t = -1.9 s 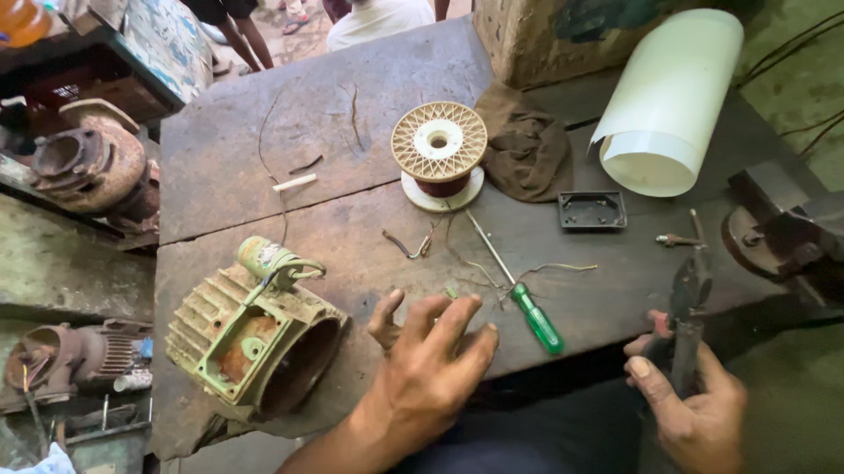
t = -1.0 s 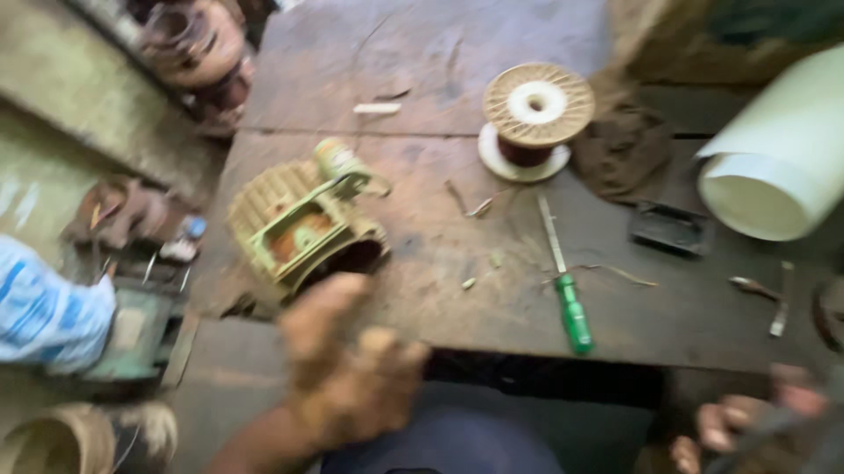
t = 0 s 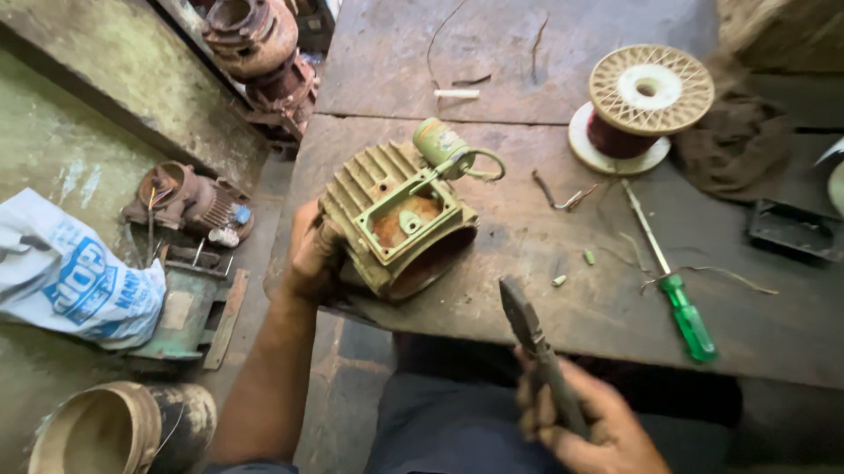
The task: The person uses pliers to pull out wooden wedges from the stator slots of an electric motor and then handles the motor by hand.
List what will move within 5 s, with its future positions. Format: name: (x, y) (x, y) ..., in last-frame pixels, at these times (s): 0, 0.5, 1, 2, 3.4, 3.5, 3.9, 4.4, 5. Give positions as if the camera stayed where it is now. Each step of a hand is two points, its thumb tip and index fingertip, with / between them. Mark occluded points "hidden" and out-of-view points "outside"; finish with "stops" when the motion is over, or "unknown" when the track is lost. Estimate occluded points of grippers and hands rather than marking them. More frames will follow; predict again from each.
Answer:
black-handled pliers: (538, 349) (459, 307) (463, 301) (470, 302) (452, 318) (449, 321) (453, 315) (447, 280) (445, 284)
left hand: (335, 226)/(369, 197) (333, 218)/(363, 191) (338, 216)/(368, 194) (332, 210)/(362, 187) (337, 215)/(370, 186) (335, 216)/(371, 187) (335, 218)/(371, 188) (332, 211)/(368, 187) (379, 163)/(394, 158)
right hand: (546, 441)/(519, 362) (503, 389)/(441, 340) (515, 374)/(453, 347) (511, 378)/(461, 331) (486, 398)/(441, 369) (487, 401)/(434, 368) (488, 401)/(441, 364) (464, 347)/(460, 330) (448, 327)/(438, 318)

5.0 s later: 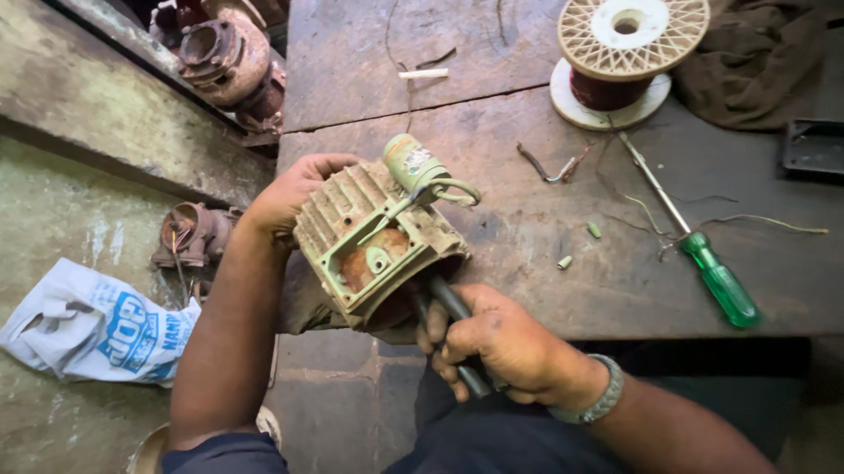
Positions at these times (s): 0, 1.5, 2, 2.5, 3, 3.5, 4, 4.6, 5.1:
green finned electric motor housing: (380, 244) (387, 246) (400, 243) (406, 238) (396, 241) (392, 239) (392, 238) (396, 241) (402, 240)
black-handled pliers: (438, 303) (485, 350) (470, 342) (478, 337) (481, 342) (616, 403) (499, 368) (477, 339) (514, 352)
pale slot wedge: hidden hidden hidden hidden hidden (541, 295) (491, 226) stops
left hand: (355, 179)/(371, 168) (370, 192)/(378, 181) (372, 222)/(382, 207) (369, 211)/(372, 182) (372, 218)/(386, 197) (344, 169)/(347, 175) (349, 159)/(366, 163) (369, 206)/(383, 199) (374, 203)/(380, 199)
right hand: (448, 350)/(436, 341) (540, 432)/(486, 414) (516, 428)/(458, 386) (522, 423)/(496, 407) (523, 425)/(513, 417) (650, 472)/(607, 435) (562, 466)/(507, 440) (523, 426)/(473, 391) (576, 427)/(550, 435)

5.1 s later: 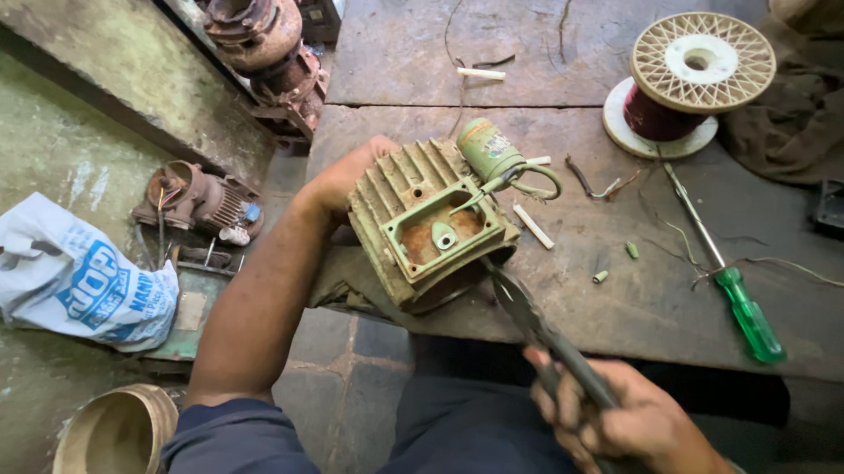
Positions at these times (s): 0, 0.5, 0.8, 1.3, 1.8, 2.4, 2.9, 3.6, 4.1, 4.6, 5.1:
green finned electric motor housing: (433, 224) (423, 220) (436, 218) (428, 221) (427, 218) (428, 219) (416, 217) (422, 226) stops
black-handled pliers: (549, 345) (655, 351) (535, 358) (472, 350) (478, 342) (483, 342) (518, 387) (638, 298) (797, 226) outside outside
pale slot wedge: hidden (625, 208) (627, 180) stops
pale slot wedge: hidden hidden hidden hidden hidden hidden (446, 286) (573, 184) stops
left hand: (415, 182)/(420, 179) (404, 140)/(413, 141) (351, 170)/(359, 160) (352, 224)/(381, 192) (352, 226)/(378, 188) (360, 213)/(388, 179) (343, 211)/(376, 179) (523, 369)/(501, 315) (636, 336)/(587, 229) (678, 363)/(638, 253) (684, 330)/(679, 267)
right hand: (608, 422)/(575, 429) (693, 454)/(642, 412) (597, 453)/(529, 414) (542, 430)/(468, 398) (541, 423)/(487, 396) (525, 421)/(508, 404) outside/(562, 473) (682, 407)/(622, 355) (730, 308)/(731, 275) (758, 310)/(771, 277) (768, 319)/(787, 290)

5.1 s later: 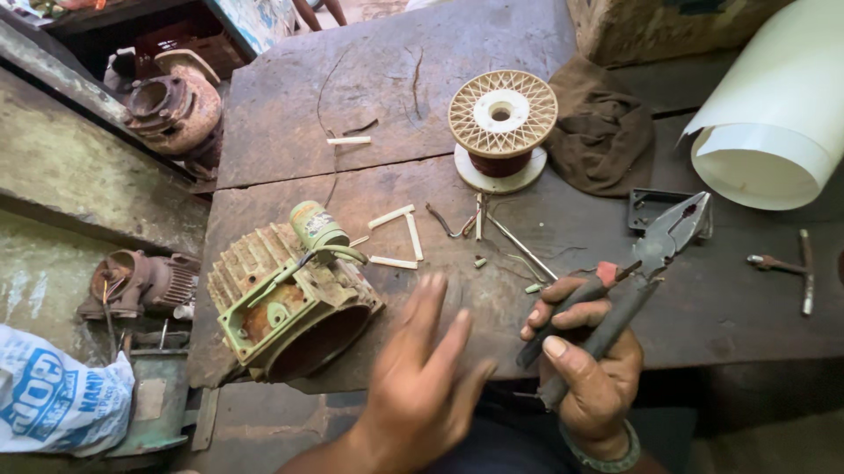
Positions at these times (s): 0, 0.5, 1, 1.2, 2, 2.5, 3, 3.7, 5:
green finned electric motor housing: (294, 300) (301, 292) (344, 219) (363, 209) (295, 268) (271, 320) (270, 313) (276, 302) (284, 298)
black-handled pliers: (628, 279) (543, 277) (547, 278) (540, 283) (532, 313) (521, 326) (367, 417) (295, 436) (312, 428)
left hand: (488, 370)/(462, 317) (318, 330)/(243, 247) (361, 242)/(314, 174) (381, 238)/(355, 157) (260, 324)/(220, 287) (225, 403)/(186, 387) (212, 423)/(174, 379) (235, 413)/(201, 353) (241, 416)/(222, 339)
right hand: (557, 346)/(563, 319) (496, 337)/(492, 320) (492, 330)/(486, 314) (491, 337)/(486, 317) (484, 347)/(483, 345) (468, 355)/(471, 353) outside outside outside

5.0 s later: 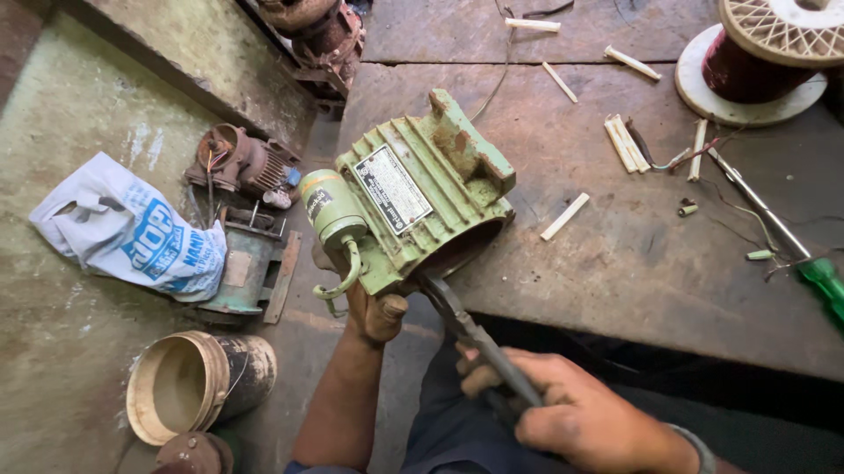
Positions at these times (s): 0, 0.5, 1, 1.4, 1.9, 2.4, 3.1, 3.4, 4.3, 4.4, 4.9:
black-handled pliers: (477, 340) (462, 331) (564, 389) (571, 336) (484, 322) (482, 322) (487, 318) (526, 355) (495, 341) (487, 334) (480, 325)
tan slot wedge: hidden hidden (486, 299) (661, 201) stops
pale slot wedge: hidden hidden hidden hidden hidden hidden hidden (467, 261) (545, 215) stops
left hand: (402, 308)/(378, 225) (395, 307)/(389, 225) (397, 306)/(379, 238) (402, 323)/(360, 228) (368, 324)/(321, 194) (371, 328)/(326, 201) (414, 304)/(330, 203) (415, 297)/(334, 205) (325, 264)/(335, 167) (323, 263)/(335, 171) (321, 257)/(330, 172)
right hand: (521, 432)/(471, 393) (501, 413)/(454, 373) (613, 468)/(574, 421) (624, 440)/(546, 388) (542, 406)/(471, 364) (540, 406)/(479, 385) (510, 392)/(492, 376) (586, 420)/(524, 386) (564, 430)/(495, 402) (555, 422)/(486, 391) (551, 399)/(487, 376)

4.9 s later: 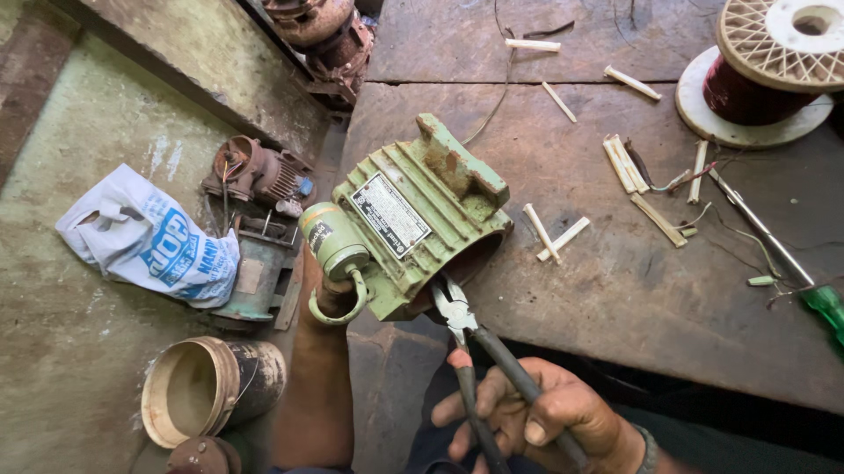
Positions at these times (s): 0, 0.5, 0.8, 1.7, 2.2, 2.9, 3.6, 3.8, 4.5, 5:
green finned electric motor housing: (415, 221) (418, 222) (415, 222) (416, 221) (416, 225) (420, 232) (429, 236) (419, 243) (565, 159) (572, 183)
black-handled pliers: (473, 349) (479, 346) (552, 386) (480, 349) (480, 343) (508, 368) (622, 339) (718, 311) (759, 289) (754, 282)
pale slot wedge: hidden hidden (480, 290) (610, 254) stops
pale slot wedge: hidden hidden hidden hidden hidden (456, 292) (576, 233) stops
left hand: (317, 279)/(332, 191) (328, 279)/(334, 194) (336, 284)/(337, 198) (342, 285)/(340, 209) (342, 284)/(344, 208) (345, 279)/(349, 205) (408, 356)/(341, 219) (425, 360)/(372, 253) (400, 157)/(390, 92) (694, 183)/(672, 60)
right hand: (542, 428)/(479, 401) (533, 421)/(492, 398) (629, 465)/outside (542, 438)/(478, 412) (511, 419)/(499, 410) (565, 440)/(501, 399) (687, 459)/(620, 428) (757, 458)/(686, 405) (687, 377)/(696, 367) (681, 358)/(683, 359)

